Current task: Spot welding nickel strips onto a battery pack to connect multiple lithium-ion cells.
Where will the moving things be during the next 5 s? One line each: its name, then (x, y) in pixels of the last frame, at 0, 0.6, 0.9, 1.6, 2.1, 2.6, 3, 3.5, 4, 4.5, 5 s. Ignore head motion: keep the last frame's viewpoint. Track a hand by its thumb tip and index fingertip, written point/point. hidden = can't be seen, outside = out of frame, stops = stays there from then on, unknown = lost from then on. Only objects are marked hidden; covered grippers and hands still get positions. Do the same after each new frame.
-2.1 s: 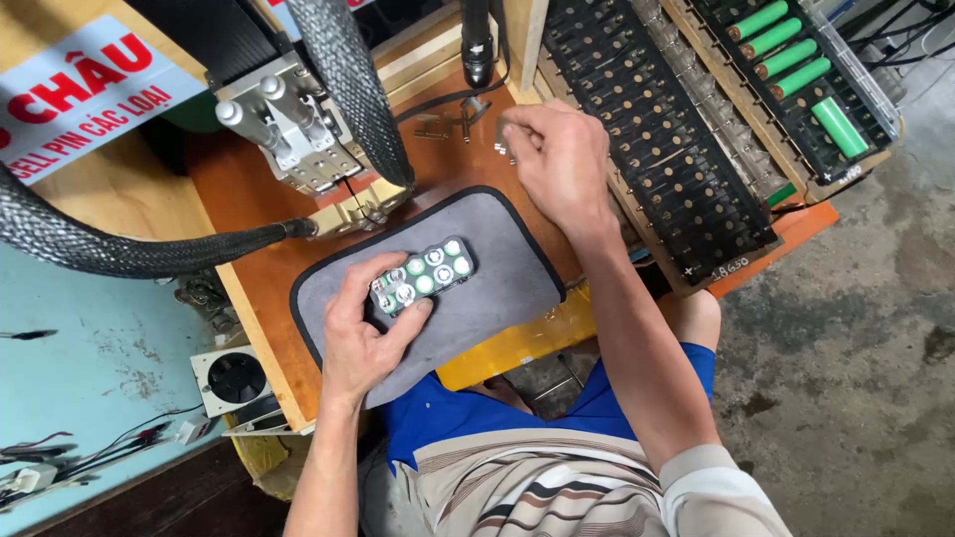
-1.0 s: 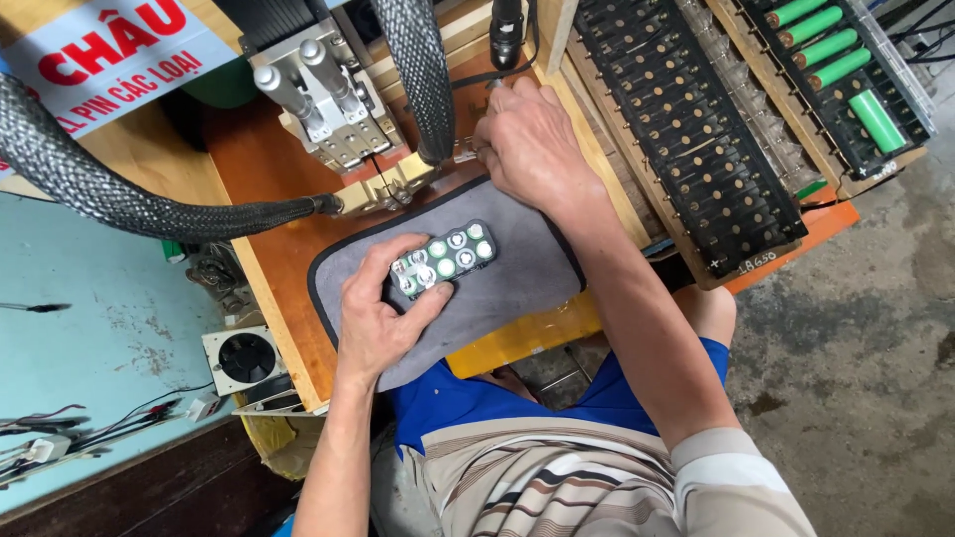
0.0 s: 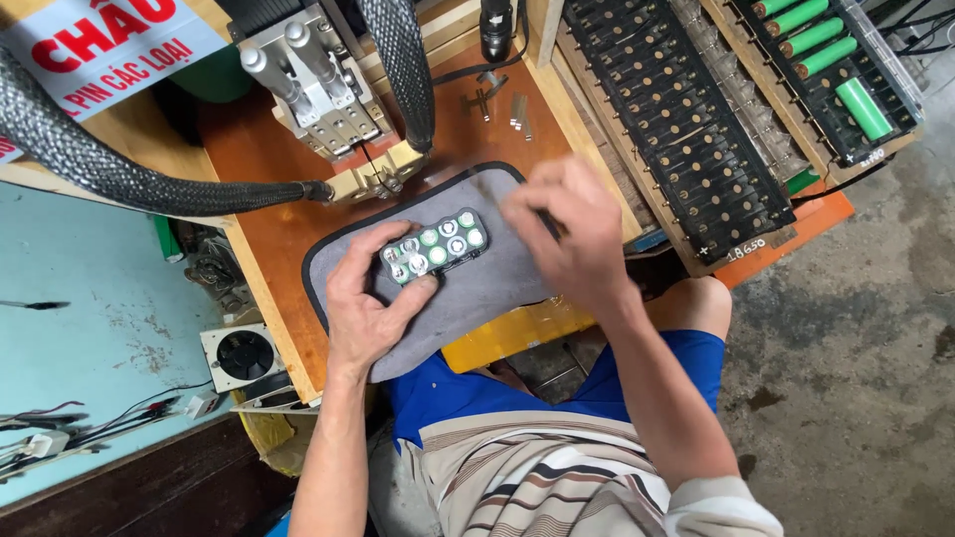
battery pack of green cells in black holder: (434, 248) (443, 252) (440, 251) (438, 248) (438, 246) (436, 246) (437, 246) (434, 250) (434, 253) (395, 232) (384, 220)
small nickel strip: (489, 195) (515, 280) (478, 264) (469, 248) (470, 232) (464, 233) (467, 236) (457, 268) (444, 271) (395, 249) (316, 247)
grey cloth with black trim: (437, 270) (437, 270) (437, 270) (437, 270) (437, 270) (437, 270) (437, 270) (437, 270) (437, 270) (411, 272) (396, 270)
left hand: (431, 277)/(403, 227) (427, 283)/(418, 264) (449, 284)/(438, 259) (444, 274)/(435, 242) (442, 273)/(427, 243) (445, 275)/(428, 246) (438, 270)/(429, 247) (441, 272)/(432, 250) (439, 274)/(430, 246) (400, 254)/(389, 227) (389, 243)/(378, 216)
right hand: (504, 204)/(503, 211) (502, 261)/(490, 276) (473, 265)/(460, 271) (470, 256)/(461, 266) (465, 258)/(456, 273) (466, 258)/(459, 275) (478, 257)/(468, 276) (461, 238)/(482, 203) (450, 238)/(450, 204) (410, 216)/(417, 184) (401, 206)/(415, 182)

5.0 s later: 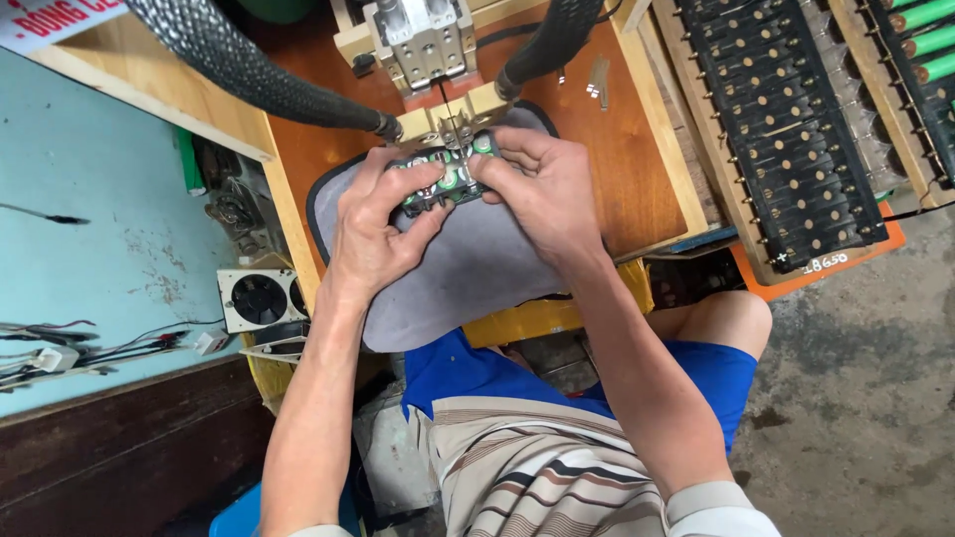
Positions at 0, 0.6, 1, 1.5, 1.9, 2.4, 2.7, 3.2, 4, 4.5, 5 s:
right hand: (468, 159)/(481, 136) (465, 162)/(477, 137) (464, 162)/(478, 138) (467, 159)/(478, 139) (465, 159)/(478, 138) (464, 159)/(475, 138) (463, 159)/(474, 140) (464, 160)/(475, 138) (477, 163)/(478, 131) (464, 191)/(484, 127) (475, 196)/(484, 124)

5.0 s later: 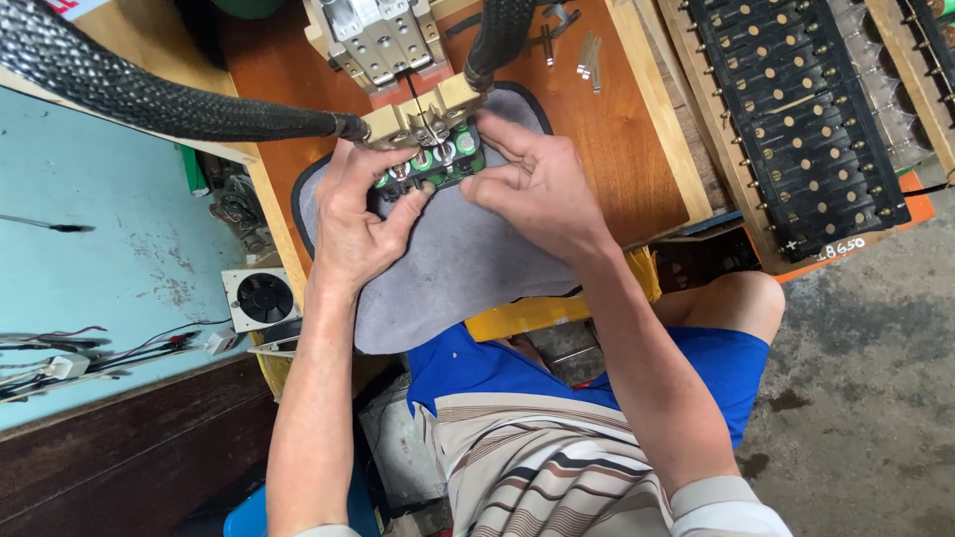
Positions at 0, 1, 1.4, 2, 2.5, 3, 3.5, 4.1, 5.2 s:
right hand: (460, 193)/(468, 116) (456, 173)/(456, 105) (461, 165)/(452, 110) (460, 161)/(452, 111) (463, 162)/(452, 112) (464, 162)/(457, 111) (463, 162)/(453, 112) (463, 162)/(456, 106) (475, 179)/(479, 113)

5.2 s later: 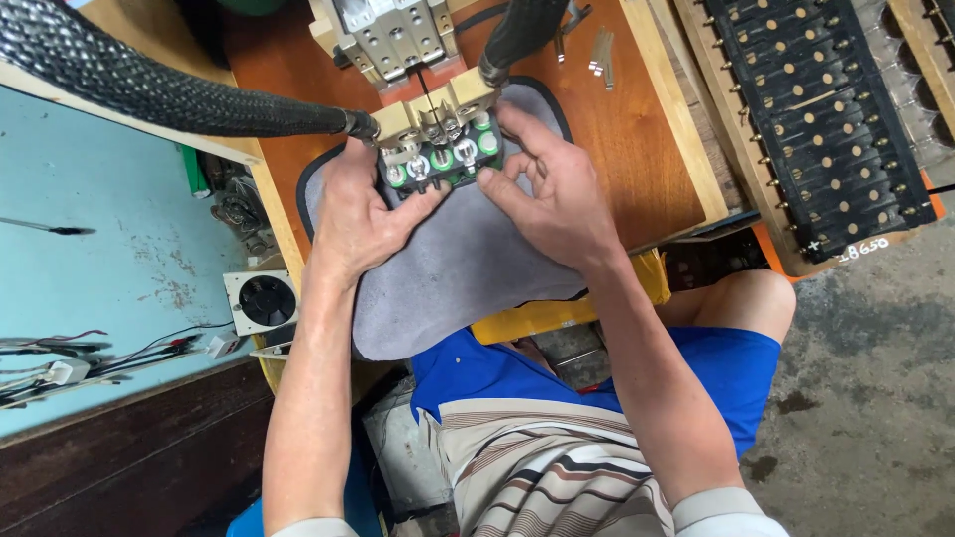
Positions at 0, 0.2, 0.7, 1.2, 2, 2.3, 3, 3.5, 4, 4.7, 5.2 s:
left hand: (440, 184)/(409, 140) (444, 190)/(414, 151) (436, 186)/(444, 160) (442, 187)/(452, 162) (444, 182)/(453, 159) (443, 181)/(452, 158) (443, 182)/(453, 159) (441, 183)/(450, 161) (445, 182)/(454, 159) (441, 184)/(450, 162) (443, 184)/(443, 161)

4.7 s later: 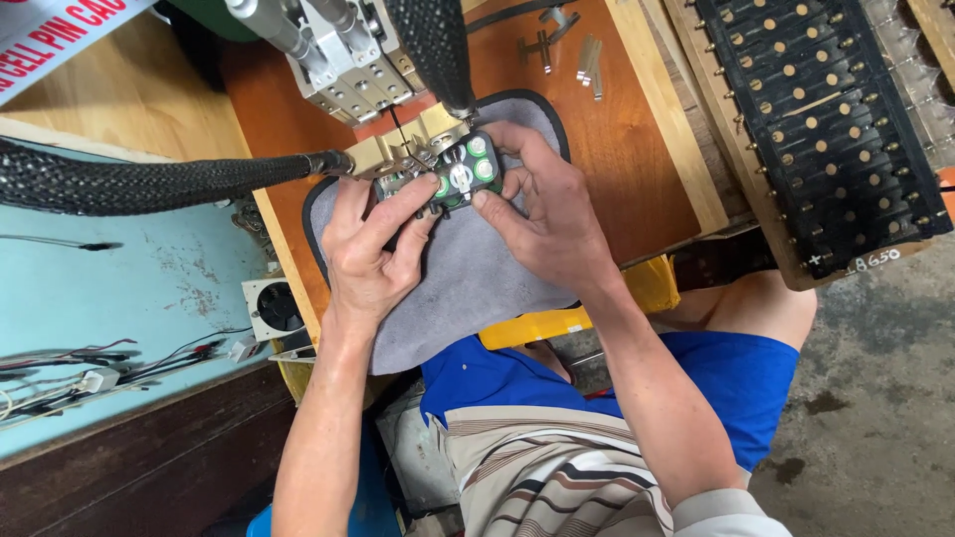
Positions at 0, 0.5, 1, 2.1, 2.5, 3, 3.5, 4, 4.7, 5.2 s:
left hand: (425, 206)/(431, 186) (426, 206)/(424, 185) (425, 205)/(426, 192) (426, 205)/(406, 193) (425, 199)/(412, 181) (429, 199)/(417, 178) (428, 196)/(418, 162) (430, 194)/(418, 154) stops
right hand: (478, 196)/(478, 140) (478, 196)/(475, 141) (476, 194)/(476, 136) (478, 177)/(466, 110) (479, 173)/(475, 108) stops

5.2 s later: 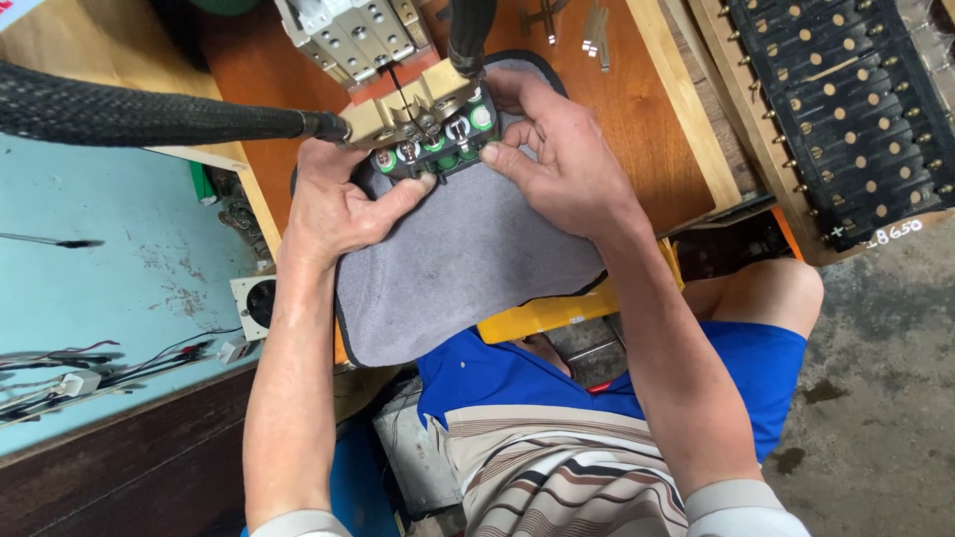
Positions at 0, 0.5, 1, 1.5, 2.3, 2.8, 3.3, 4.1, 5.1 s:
battery pack of green cells in black holder: (433, 139) (434, 137) (435, 152) (421, 160) (415, 161) (414, 162) (414, 163) (415, 162) (410, 148)
small nickel strip: (457, 130) (459, 131) (461, 143) (444, 153) (439, 154) (438, 156) (437, 155) (438, 156) (434, 142)
left hand: (428, 170)/(419, 124) (429, 176)/(397, 109) (428, 192)/(409, 156) (417, 202)/(403, 163) (407, 197)/(391, 148) (409, 203)/(394, 158) (410, 195)/(394, 160) (408, 195)/(388, 165) (408, 173)/(395, 164)
right hand: (484, 147)/(477, 81) (487, 154)/(477, 89) (492, 179)/(481, 113) (481, 182)/(467, 117) (481, 175)/(466, 118) (482, 174)/(466, 119) (482, 175)/(463, 119) (483, 174)/(465, 120) (469, 154)/(453, 99)

